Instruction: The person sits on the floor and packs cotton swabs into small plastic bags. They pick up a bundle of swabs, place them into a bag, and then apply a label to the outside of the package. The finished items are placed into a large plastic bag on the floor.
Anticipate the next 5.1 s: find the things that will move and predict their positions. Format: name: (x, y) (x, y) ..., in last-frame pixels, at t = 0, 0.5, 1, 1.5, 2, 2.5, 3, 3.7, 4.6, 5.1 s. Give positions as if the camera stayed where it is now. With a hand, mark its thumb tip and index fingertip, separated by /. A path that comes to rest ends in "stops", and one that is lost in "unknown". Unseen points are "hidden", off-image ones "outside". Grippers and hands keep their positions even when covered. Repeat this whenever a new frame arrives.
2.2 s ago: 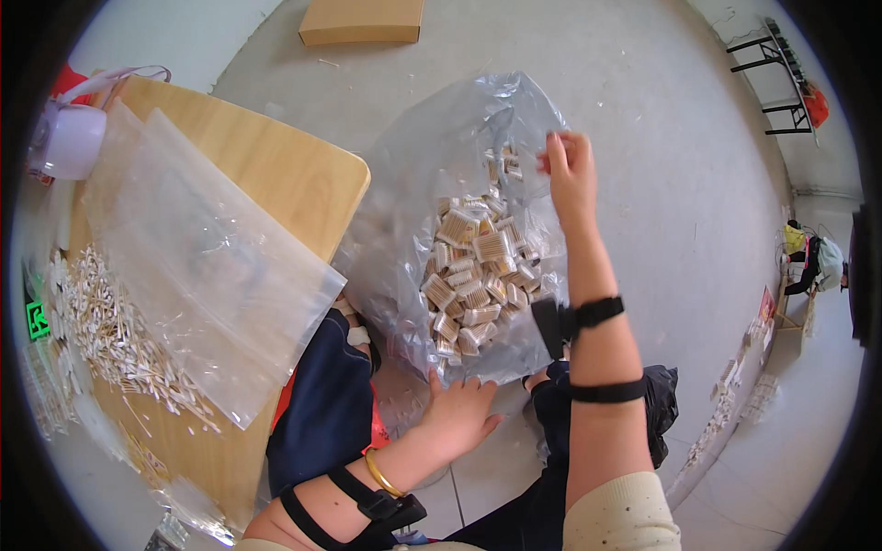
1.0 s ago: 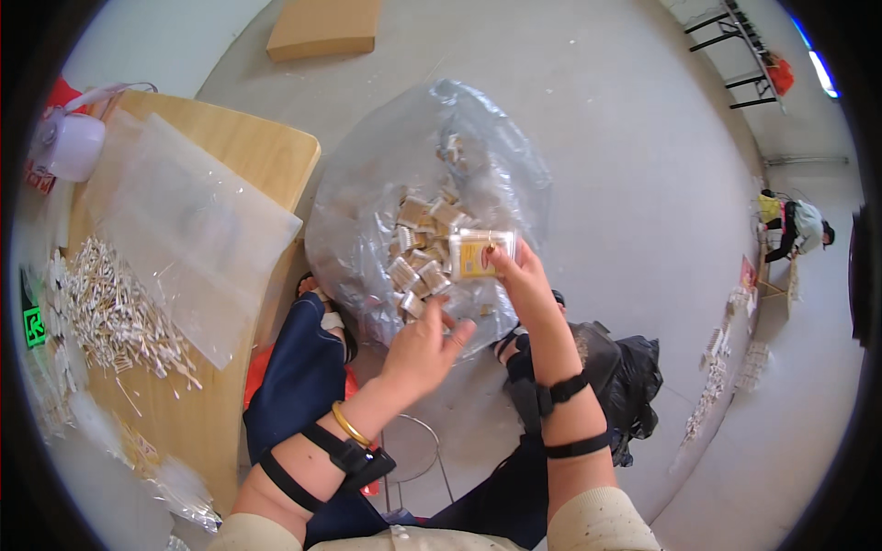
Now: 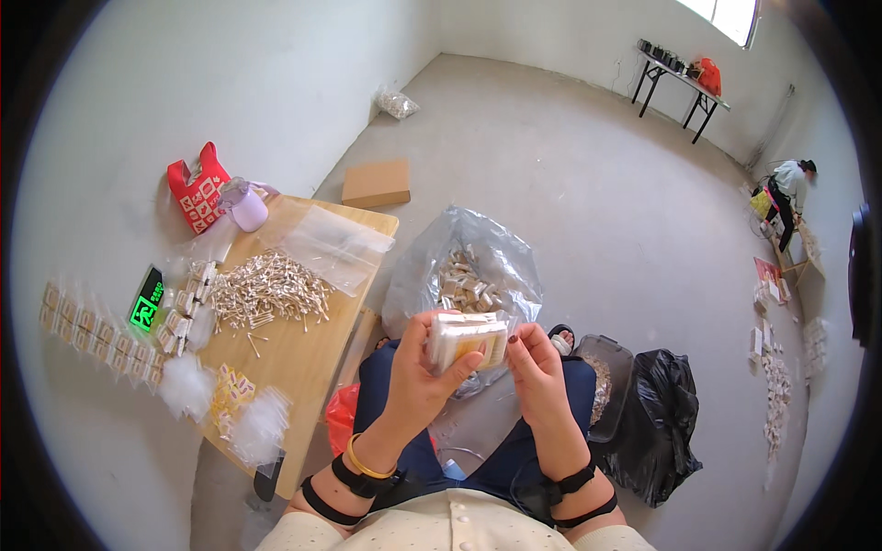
small clear cotton swab packet: (469, 344) (524, 373) (510, 368) (439, 351) (463, 360) (439, 385) (443, 379) (446, 369) (403, 362) (405, 365)
small clear cotton swab packet: (462, 325) (313, 351) (304, 362) (295, 364) stops
left hand: (477, 354)/(453, 318) (308, 350)/(300, 343) (284, 351)/(268, 344) (424, 379)/(419, 369) (446, 394)/(441, 388) (401, 371)/(413, 362) (412, 360)/(417, 372) (419, 347)/(415, 364) (368, 340)/(374, 361) (363, 342)/(377, 366)
right hand: (515, 339)/(511, 336) (523, 354)/(517, 347) (496, 361)/(498, 343) (475, 358)/(478, 360) (449, 402)/(465, 399) (475, 385)/(476, 382) (482, 348)/(474, 347) (486, 338)/(475, 338) (427, 334)/(421, 340) (440, 331)/(423, 344)

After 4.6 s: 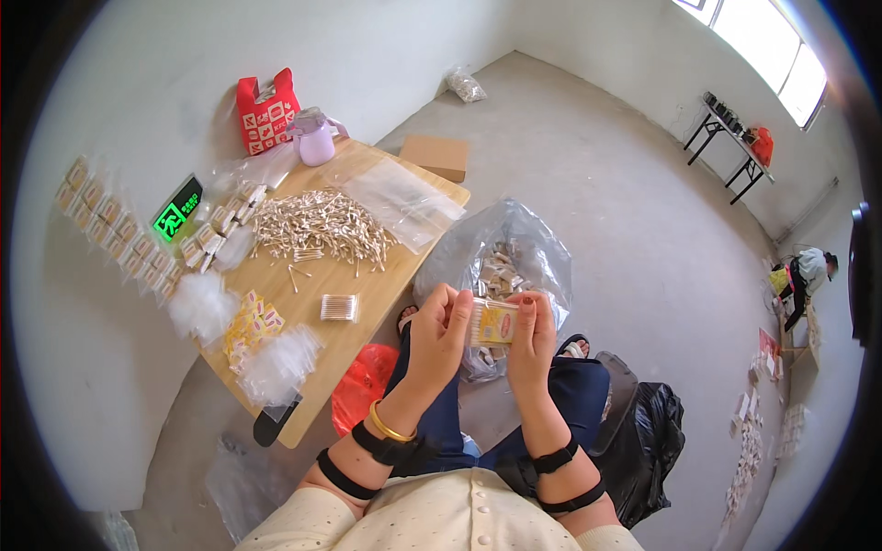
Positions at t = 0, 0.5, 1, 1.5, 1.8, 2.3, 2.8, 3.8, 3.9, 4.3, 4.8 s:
small clear cotton swab packet: (493, 322) (493, 326) (497, 325) (493, 323) (496, 329) (511, 329) (529, 335) (536, 345) (528, 343) (469, 335) (245, 364)
bundle of cotton swabs: hidden hidden hidden hidden hidden (535, 325) (559, 328) hidden hidden hidden hidden
yellow paper label: hidden hidden hidden hidden hidden hidden (532, 333) (536, 344) (530, 342) (472, 335) (333, 318)
left hand: (467, 293)/(462, 315) (461, 294)/(467, 321) (460, 295)/(450, 312) (449, 291)/(444, 311) (467, 301)/(456, 319) (482, 300)/(463, 319) (523, 323)/(510, 326) (528, 334)/(517, 339) (523, 332)/(512, 337) (456, 330)/(451, 333) (249, 359)/(258, 362)
right hand: (525, 300)/(512, 305) (535, 300)/(511, 310) (543, 299)/(519, 307) (547, 295)/(521, 304) (543, 297)/(519, 310) (565, 299)/(546, 312) (595, 309)/(578, 319) (582, 349)/(574, 342) (561, 346)/(552, 340) (486, 333)/(483, 333) (340, 314)/(343, 312)

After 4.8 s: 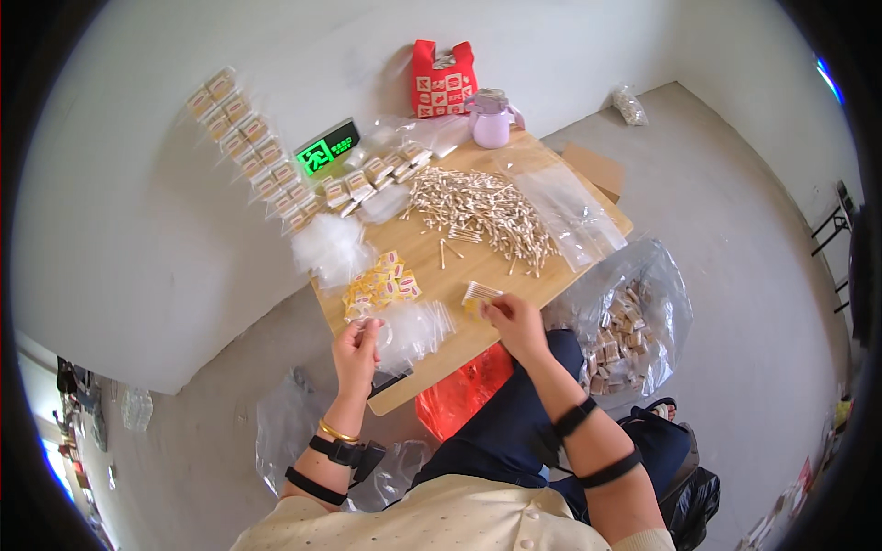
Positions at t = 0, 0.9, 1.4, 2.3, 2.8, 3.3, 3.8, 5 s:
small clear cotton swab packet: (369, 325) (394, 329) hidden hidden hidden hidden hidden hidden
small clear cotton swab packet: (482, 295) (483, 297) (487, 331) (626, 366) (635, 408) (638, 386) (657, 397) (676, 406)
left hand: (377, 322)/(384, 327) (429, 350)/(402, 314) (503, 338)/(491, 298) (606, 391)/(596, 387) (622, 403)/(611, 393) (629, 374)/(621, 378) (655, 386)/(635, 385) (684, 377)/(648, 387)
right hand: (488, 308)/(490, 306) (495, 318)/(501, 289) (515, 330)/(510, 333) (602, 400)/(613, 396) (658, 410)/(647, 407) (679, 387)/(671, 375) (691, 383)/(678, 372) (713, 396)/(698, 379)

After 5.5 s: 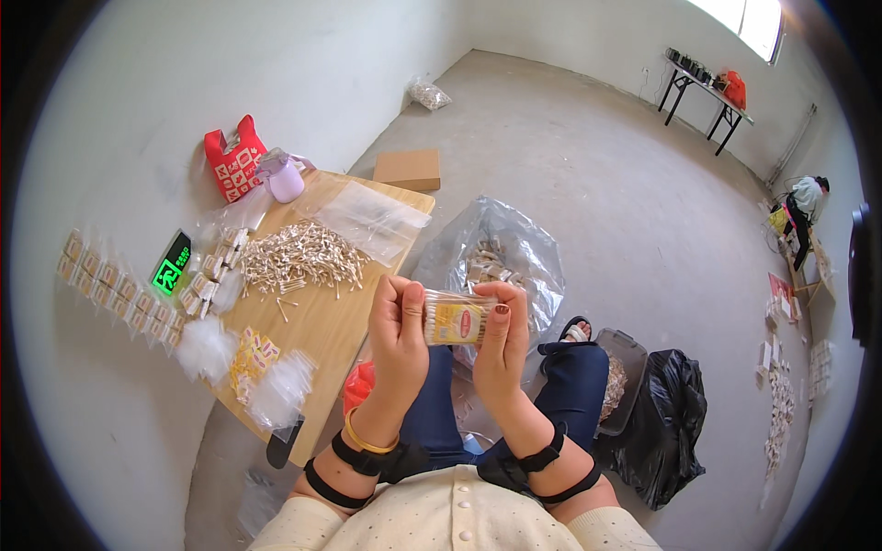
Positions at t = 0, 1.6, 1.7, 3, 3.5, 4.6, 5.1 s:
small clear cotton swab packet: (455, 320) (454, 325) (454, 325) (459, 325) (468, 328) (458, 340) (403, 340)
bundle of cotton swabs: hidden hidden hidden (481, 317) (513, 317) hidden hidden
yellow paper label: hidden hidden hidden hidden (477, 327) (460, 338) (402, 340)
left hand: (419, 286)/(417, 304) (412, 288)/(427, 312) (409, 288)/(424, 313) (443, 315)/(433, 321) (453, 316)/(448, 324) (437, 326)/(437, 335) (388, 333)/(385, 339)
right hand: (503, 303)/(482, 292) (497, 294)/(481, 307) (496, 294)/(481, 307) (507, 288)/(492, 303) (530, 290)/(525, 301) (563, 331)/(555, 327) (436, 339)/(434, 330)

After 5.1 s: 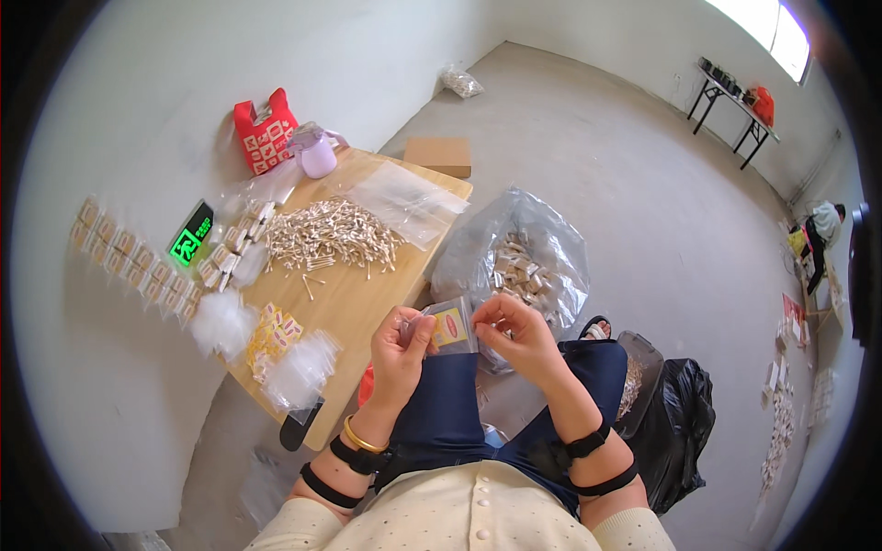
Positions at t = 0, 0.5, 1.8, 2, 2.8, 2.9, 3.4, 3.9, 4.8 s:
small clear cotton swab packet: (446, 326) (384, 326) (299, 352) (301, 353) (263, 371) (256, 374) (278, 373) (290, 367) hidden
yellow paper label: (448, 326) (382, 324) (296, 347) (297, 349) (311, 336) (304, 322) (280, 314) (280, 314) hidden
left hand: (431, 318)/(426, 324) (370, 322)/(370, 329) (295, 350)/(291, 359) (295, 351)/(291, 359) (266, 359)/(268, 365) (259, 363)/(260, 368) (268, 367)/(279, 371) (309, 368)/(283, 351) (321, 363)/(291, 337)
right hand: (481, 328)/(479, 318) (413, 326)/(410, 319) (321, 342)/(321, 343) (321, 342)/(319, 342) (318, 335)/(325, 340) (314, 324)/(320, 329) (296, 360)/(304, 363) (316, 367)/(321, 366) (555, 276)/(550, 277)

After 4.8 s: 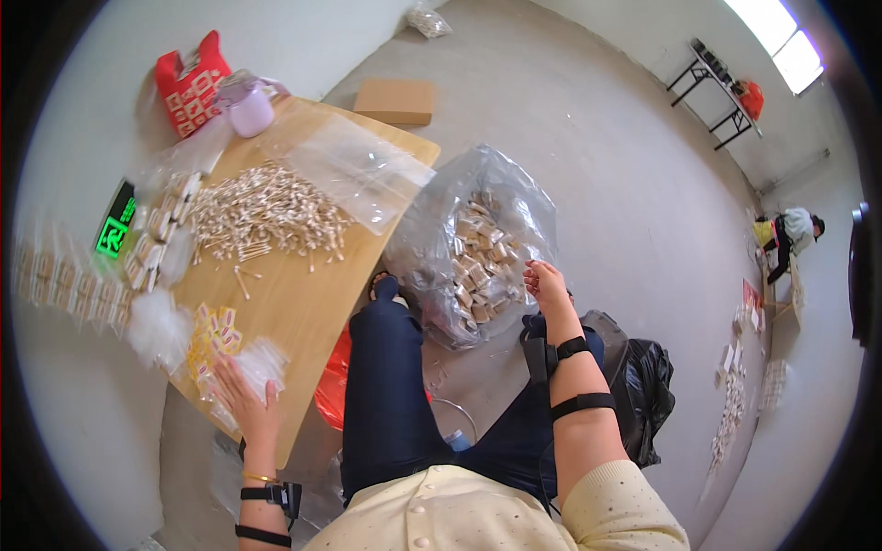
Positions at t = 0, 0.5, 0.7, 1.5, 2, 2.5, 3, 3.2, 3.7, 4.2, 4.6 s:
small clear cotton swab packet: hidden hidden hidden (485, 260) (539, 323) (561, 360) (573, 404) (561, 434) (541, 407) (535, 385) (533, 377)
left hand: (268, 379)/(230, 356) (484, 289)/(486, 285) (485, 305)/(487, 301) (493, 278)/(474, 248) (554, 325)/(567, 302) (547, 387)/(544, 361) (551, 432)/(546, 427) (542, 437)/(533, 431) (513, 390)/(510, 382) (521, 368)/(494, 379) (501, 338)/(491, 368)
right hand: (530, 262)/(524, 261) (479, 312)/(481, 308) (467, 314)/(468, 306) (493, 264)/(495, 258) (546, 326)/(540, 303) (570, 385)/(573, 385) (547, 442)/(562, 440) (576, 442)/(572, 439) (594, 405)/(578, 392) (587, 353)/(566, 356) (591, 355)/(568, 355)

